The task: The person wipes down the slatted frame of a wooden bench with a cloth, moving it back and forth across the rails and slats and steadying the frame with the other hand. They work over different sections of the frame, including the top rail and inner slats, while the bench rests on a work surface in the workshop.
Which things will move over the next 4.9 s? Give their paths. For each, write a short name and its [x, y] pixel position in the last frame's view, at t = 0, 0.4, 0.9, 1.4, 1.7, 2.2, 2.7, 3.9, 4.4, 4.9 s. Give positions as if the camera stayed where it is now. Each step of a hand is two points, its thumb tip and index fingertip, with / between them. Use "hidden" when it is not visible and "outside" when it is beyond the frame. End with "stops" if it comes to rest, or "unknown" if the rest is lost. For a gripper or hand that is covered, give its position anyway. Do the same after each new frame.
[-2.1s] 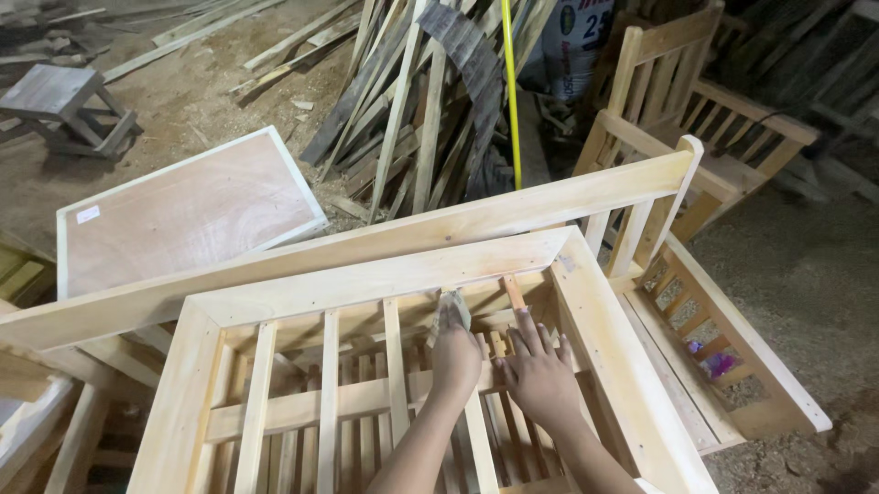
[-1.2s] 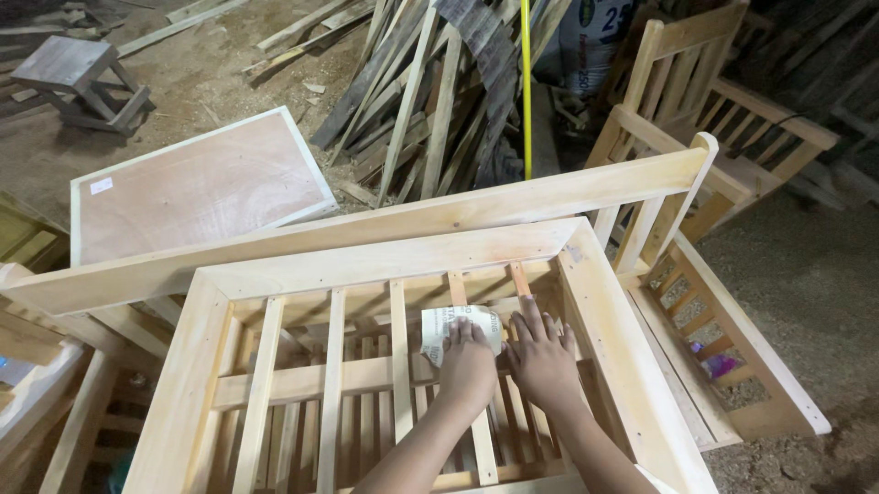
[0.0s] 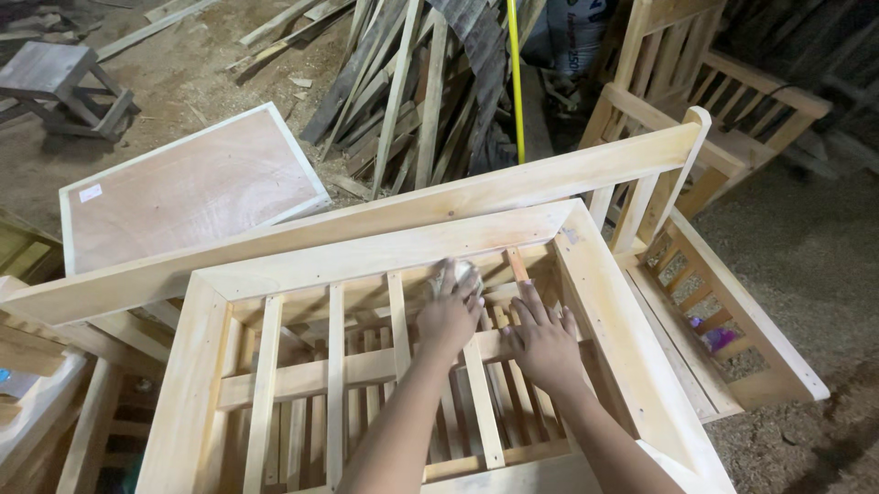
folded sheet of sandpaper with pale printed backing: [452, 280] [443, 276] [439, 276] [440, 267] [437, 324] [442, 323] [428, 312] [436, 289] [434, 278] [431, 277]
left hand: [478, 314]/[472, 285] [479, 296]/[471, 275] [475, 285]/[455, 263] [469, 268]/[463, 253] [470, 327]/[467, 299] [470, 344]/[472, 313] [464, 326]/[457, 295] [467, 303]/[466, 277] [466, 288]/[469, 270] [460, 280]/[456, 260]
right hand: [507, 330]/[519, 301] [504, 322]/[514, 296] [502, 316]/[513, 290] [500, 307]/[511, 281] [496, 303]/[508, 276] [494, 293]/[504, 269] [488, 295]/[498, 273] [500, 292]/[506, 272] [500, 295]/[506, 275] [500, 300]/[507, 280]

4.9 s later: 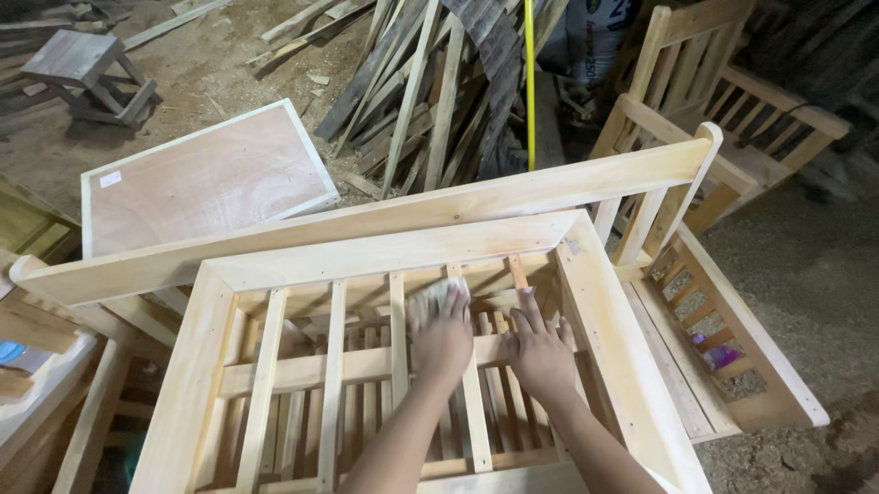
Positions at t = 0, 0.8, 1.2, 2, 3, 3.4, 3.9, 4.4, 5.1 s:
folded sheet of sandpaper with pale printed backing: [435, 305] [418, 298] [422, 339] [417, 338] [415, 346] [418, 355] [422, 350] [424, 341] [420, 327]
left hand: [466, 310]/[463, 287] [448, 295]/[452, 265] [460, 328]/[458, 302] [461, 335]/[455, 308] [459, 336]/[454, 315] [468, 343]/[459, 318] [477, 317]/[462, 297] [472, 337]/[470, 314] [469, 340]/[468, 314]
right hand: [509, 335]/[517, 312] [510, 339]/[518, 315] [513, 342]/[517, 317] [509, 347]/[515, 320] [509, 350]/[513, 323] [510, 354]/[517, 329] stops

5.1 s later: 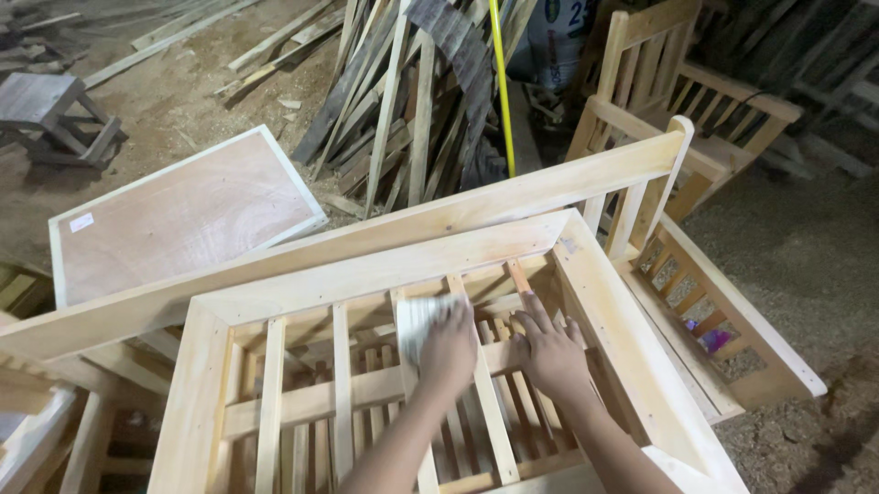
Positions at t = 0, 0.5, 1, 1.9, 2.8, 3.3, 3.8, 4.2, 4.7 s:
folded sheet of sandpaper with pale printed backing: [424, 322] [431, 329] [421, 311] [411, 308] [438, 378] [427, 389] [408, 369] [402, 392] [462, 367]
left hand: [473, 329]/[469, 305] [474, 345]/[474, 314] [465, 324]/[463, 299] [449, 319]/[449, 295] [463, 411]/[472, 391] [471, 413]/[471, 397] [450, 402]/[443, 396] [448, 404]/[447, 393] [505, 356]/[481, 341]
right hand: [517, 339]/[519, 315] [521, 334]/[521, 312] [521, 333]/[519, 312] [500, 319]/[499, 296] [519, 378]/[515, 331] [564, 363]/[552, 324] [555, 357]/[543, 317] [548, 356]/[536, 316] [545, 362]/[533, 320]

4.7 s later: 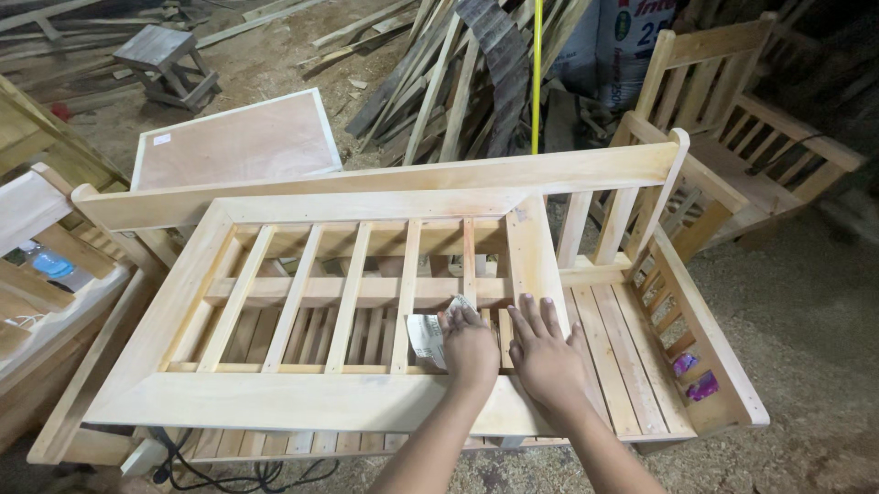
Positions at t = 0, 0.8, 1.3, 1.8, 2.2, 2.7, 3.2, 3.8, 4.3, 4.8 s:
folded sheet of sandpaper with pale printed backing: [438, 333] [438, 337] [439, 270] [447, 290] [466, 257] [456, 264] [466, 279] [461, 334] [458, 264] [449, 268]
left hand: [480, 332]/[462, 314] [484, 345]/[471, 322] [468, 282]/[456, 265] [480, 306]/[470, 285] [485, 269]/[477, 250] [489, 268]/[477, 238] [493, 285]/[476, 260] [501, 348]/[494, 323] [492, 257]/[494, 223] [486, 283]/[489, 256]
right hand: [514, 346]/[514, 306] [513, 348]/[511, 308] [517, 352]/[515, 312] [521, 349]/[514, 307] [522, 334]/[524, 290] [521, 343]/[526, 297] [520, 346]/[523, 296] [524, 344]/[526, 297] [522, 346]/[524, 294] [510, 345]/[518, 293]

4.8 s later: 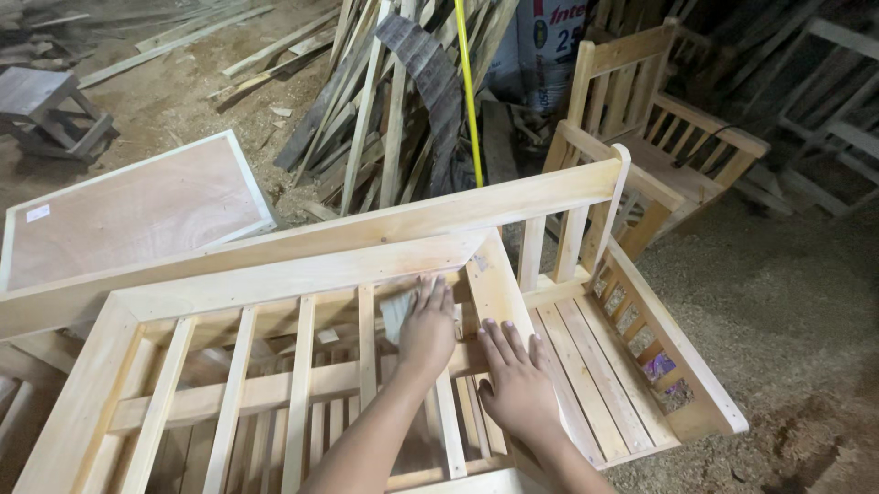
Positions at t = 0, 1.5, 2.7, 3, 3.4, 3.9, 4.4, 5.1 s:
folded sheet of sandpaper with pale printed backing: [407, 310] [402, 345] [400, 337] [407, 397] [410, 364] [408, 385] [407, 404] [402, 351]
left hand: [449, 320]/[447, 290] [448, 349]/[445, 320] [439, 343]/[437, 322] [448, 394]/[451, 370] [442, 383]/[448, 363] [448, 397]/[450, 375] [440, 414]/[448, 394] [421, 391]/[436, 365]
right hand: [485, 386]/[484, 327] [489, 382]/[481, 328] [480, 371]/[475, 318] [476, 361]/[473, 311] [478, 365]/[480, 321] [474, 369]/[474, 320] stops

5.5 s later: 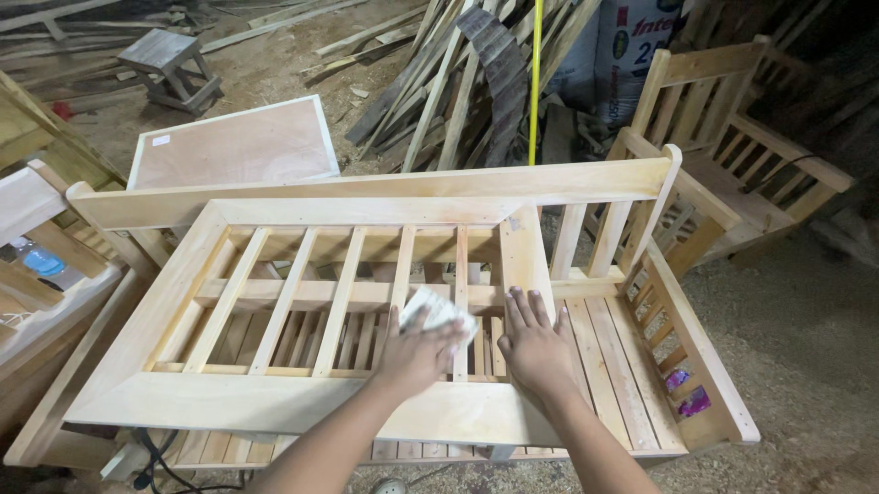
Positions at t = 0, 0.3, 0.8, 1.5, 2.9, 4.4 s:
folded sheet of sandpaper with pale printed backing: [438, 320] [433, 345] [432, 349] [459, 329] [546, 312] [549, 300]
left hand: [454, 348]/[467, 333] [460, 365]/[468, 352] [458, 371]/[467, 357] [481, 359]/[489, 352] [485, 303]/[482, 303] [485, 305]/[490, 256]
right hand: [504, 337]/[512, 294] [502, 338]/[511, 295] [505, 336]/[512, 293] [516, 342]/[523, 300] [501, 312]/[512, 288] [504, 316]/[515, 283]

